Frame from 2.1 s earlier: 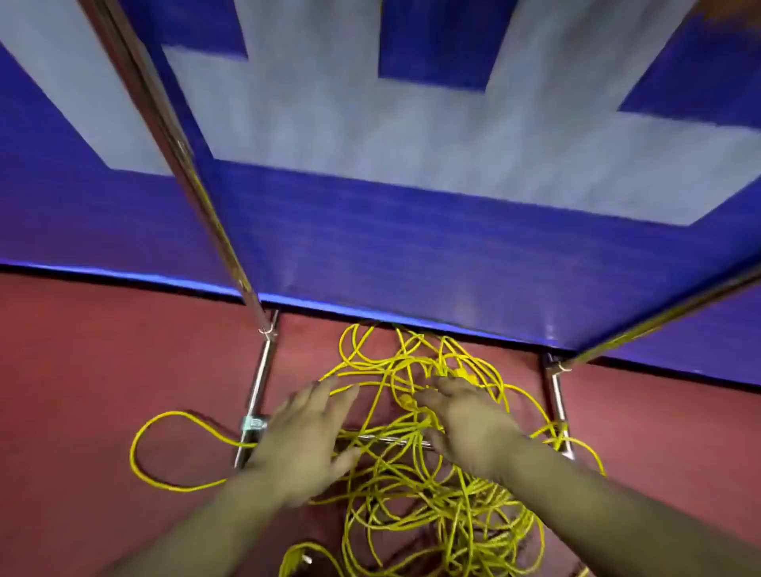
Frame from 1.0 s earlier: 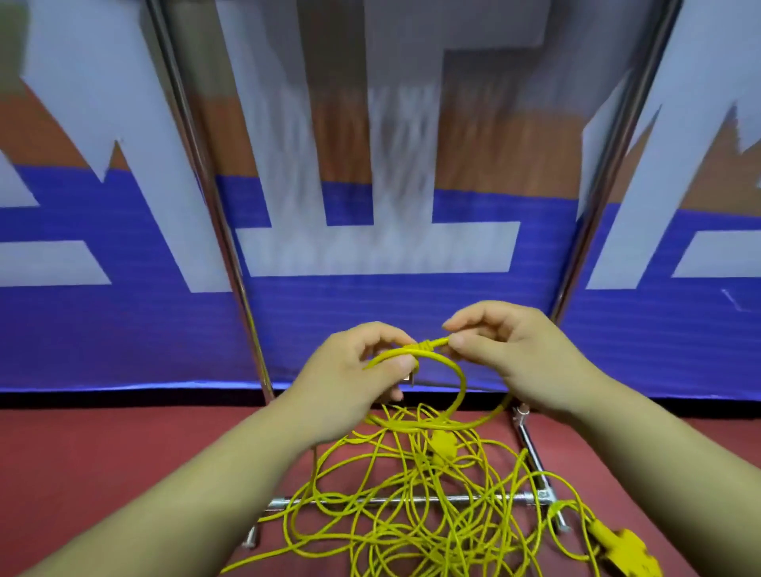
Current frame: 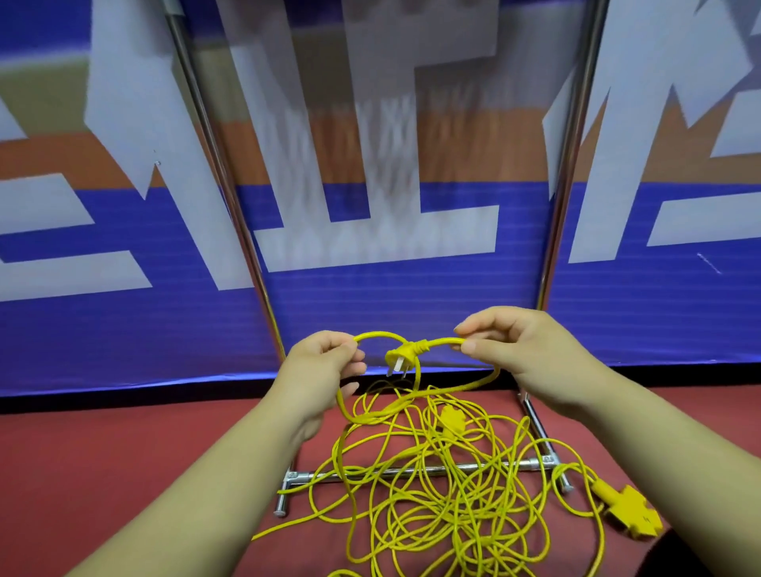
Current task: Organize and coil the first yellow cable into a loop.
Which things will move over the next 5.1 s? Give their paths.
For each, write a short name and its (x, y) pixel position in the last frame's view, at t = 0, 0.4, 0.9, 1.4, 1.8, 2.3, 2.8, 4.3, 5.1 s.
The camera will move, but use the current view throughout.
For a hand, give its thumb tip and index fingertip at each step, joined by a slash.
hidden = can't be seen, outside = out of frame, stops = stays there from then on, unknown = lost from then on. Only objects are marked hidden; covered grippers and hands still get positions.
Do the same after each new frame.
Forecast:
yellow extension cable: (415, 363) (422, 356) (410, 360) (422, 358) (414, 366) (408, 376) (418, 356) (419, 345) (358, 377)
left hand: (351, 340)/(358, 343) (369, 341)/(379, 343) (396, 378)/(387, 364) (391, 371)/(384, 355) (383, 352)/(399, 350) (409, 379)/(416, 391) (322, 333)/(335, 336) (359, 334)/(366, 327) (352, 327)/(360, 306)
right hand: (463, 348)/(457, 335) (436, 359)/(438, 347) (422, 352)/(434, 347) (444, 337)/(420, 346) (425, 351)/(433, 344) (433, 350)/(439, 336) (454, 334)/(459, 327) (422, 377)/(437, 361) (368, 430)/(379, 413)

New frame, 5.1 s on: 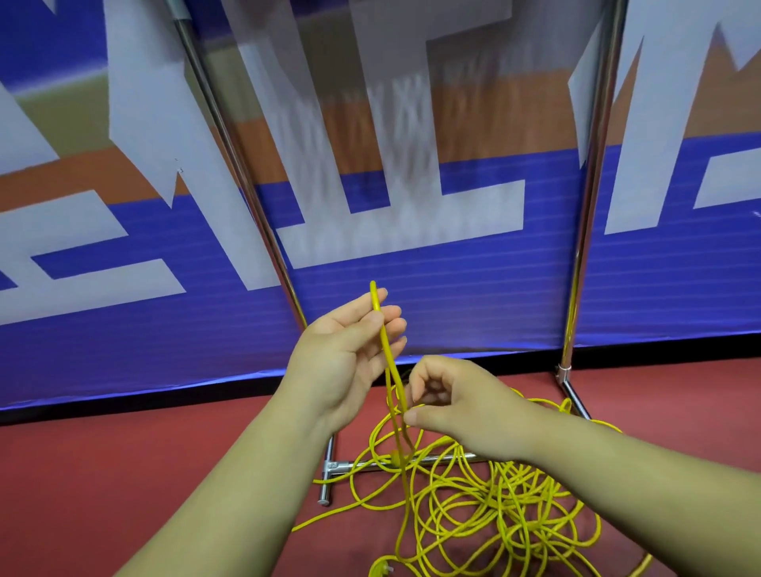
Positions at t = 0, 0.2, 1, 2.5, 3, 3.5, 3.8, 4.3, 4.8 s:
yellow extension cable: (391, 366) (397, 361) (435, 319) (422, 313) (403, 336) (407, 313) (411, 301) (426, 348) (433, 419)
left hand: (381, 317)/(388, 294) (359, 315)/(343, 298) (382, 305)/(391, 329) (418, 327)/(420, 322) (406, 320)/(404, 306) (330, 346)/(335, 346) (326, 331)/(337, 320) (341, 332)/(359, 326) (368, 324)/(378, 333)
right hand: (406, 419)/(416, 402) (422, 396)/(426, 383) (458, 357)/(468, 345) (457, 350)/(475, 327) (409, 392)/(428, 363) (487, 323)/(494, 311) (494, 325)/(488, 313) (484, 331)/(475, 310) (478, 305)/(475, 292)

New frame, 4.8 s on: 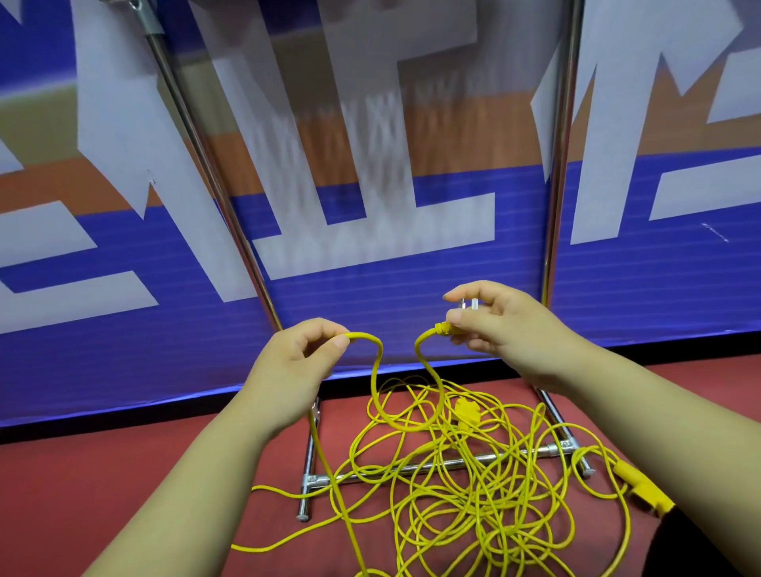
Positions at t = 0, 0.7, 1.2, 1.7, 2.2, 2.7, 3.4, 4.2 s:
yellow extension cable: (404, 427) (393, 351) (398, 355) (401, 348) (406, 330) (395, 370) (395, 376) (401, 317)
left hand: (341, 335)/(351, 343) (397, 359)/(392, 373) (387, 351)/(385, 370) (378, 343)/(382, 343) (385, 350)/(390, 345) (350, 334)/(356, 332) (374, 345)/(376, 354) (370, 341)/(380, 331)
right hand: (447, 315)/(444, 301) (419, 319)/(418, 317) (420, 317)/(421, 331) (413, 315)/(411, 335) (444, 285)/(431, 313) (434, 307)/(426, 320) (441, 331)/(427, 326) (454, 320)/(447, 314)

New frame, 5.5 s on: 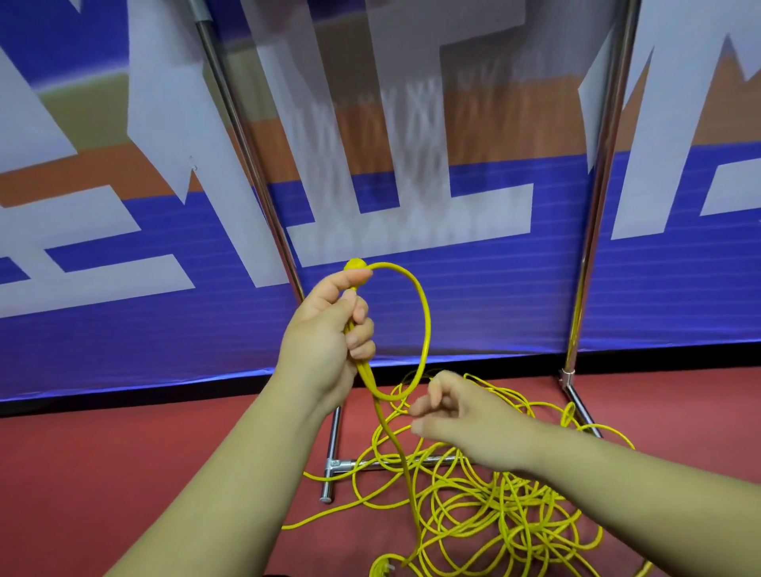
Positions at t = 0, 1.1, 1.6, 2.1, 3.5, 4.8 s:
yellow extension cable: (371, 383) (394, 380) (422, 374) (439, 370) (420, 348) (368, 344)
left hand: (353, 295)/(371, 277) (348, 314)/(363, 301) (357, 307)/(376, 290) (435, 348)/(431, 327) (371, 344)/(387, 313) (335, 294)/(344, 278)
right hand: (413, 429)/(435, 407) (470, 350)/(469, 329) (500, 332)/(498, 321) (474, 345)/(477, 331) (476, 321)/(462, 316) (442, 407)/(439, 394)

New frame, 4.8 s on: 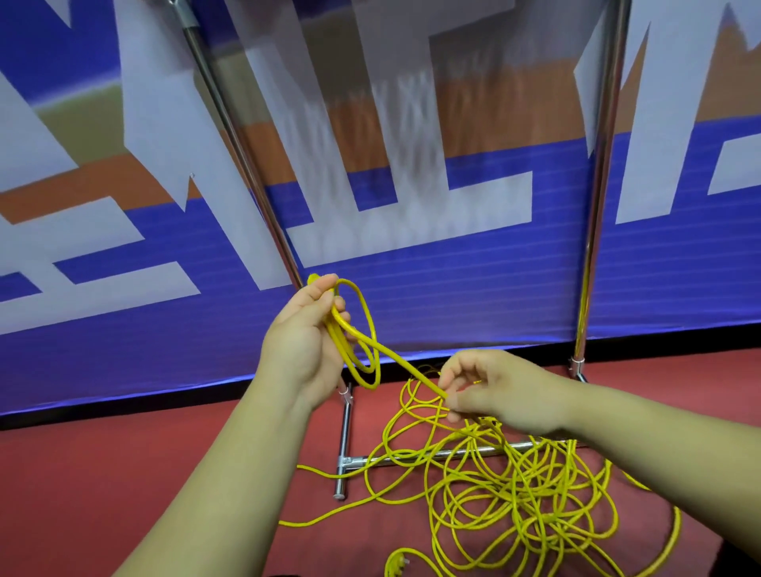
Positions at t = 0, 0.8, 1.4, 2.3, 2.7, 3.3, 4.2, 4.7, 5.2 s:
yellow extension cable: (369, 343) (351, 362) (372, 371) (394, 330) (331, 352) (369, 355) (393, 374) (389, 359) (349, 371)
left hand: (333, 294)/(341, 277) (310, 308)/(311, 278) (337, 303)/(352, 293) (335, 273)/(350, 285) (304, 307)/(312, 293) (330, 299)/(351, 289) (397, 315)/(414, 303) (387, 306)/(388, 277) (337, 298)/(334, 285)
right hand: (445, 402)/(442, 390) (434, 410)/(450, 406) (447, 386)/(460, 381) (467, 365)/(478, 356) (473, 316)/(474, 312) (483, 369)/(485, 372) (455, 327)/(444, 318) (435, 377)/(452, 356) (436, 375)/(436, 367)

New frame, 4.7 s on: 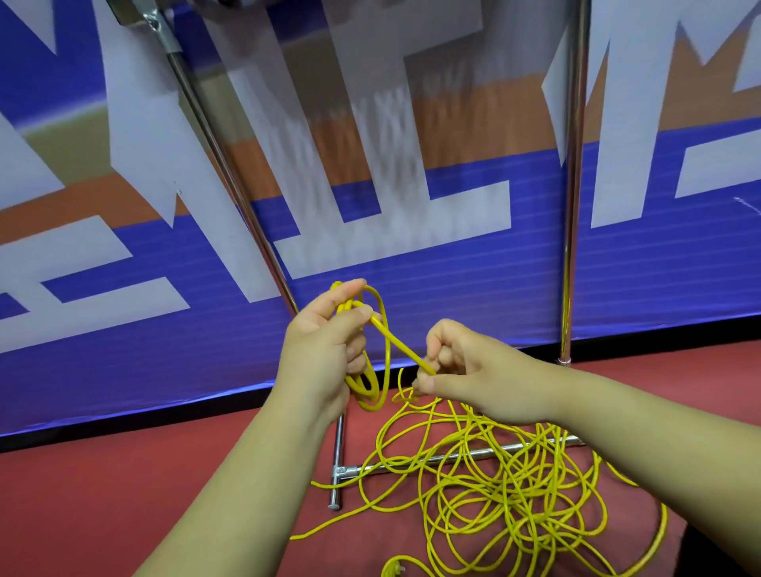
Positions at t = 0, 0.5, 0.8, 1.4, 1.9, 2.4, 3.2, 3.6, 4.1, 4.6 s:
yellow extension cable: (371, 366) (333, 379) (340, 366) (360, 369) (360, 359) (349, 367) (386, 389) (421, 411) (405, 358) (308, 393)
left hand: (368, 315)/(368, 287) (320, 309)/(317, 297) (331, 321)/(333, 299) (353, 320)/(357, 292) (329, 303)/(332, 273) (317, 306)/(322, 284) (398, 356)/(403, 345) (447, 376)/(449, 351) (400, 319)/(411, 340) (280, 317)/(294, 313)
right hand: (415, 382)/(431, 361) (417, 379)/(416, 372) (398, 398)/(397, 390) (412, 385)/(411, 380) (413, 412)/(426, 400) (396, 409)/(403, 402) (432, 345)/(434, 340) (467, 318)/(471, 309) (476, 338)/(497, 328) (487, 396)/(503, 391)

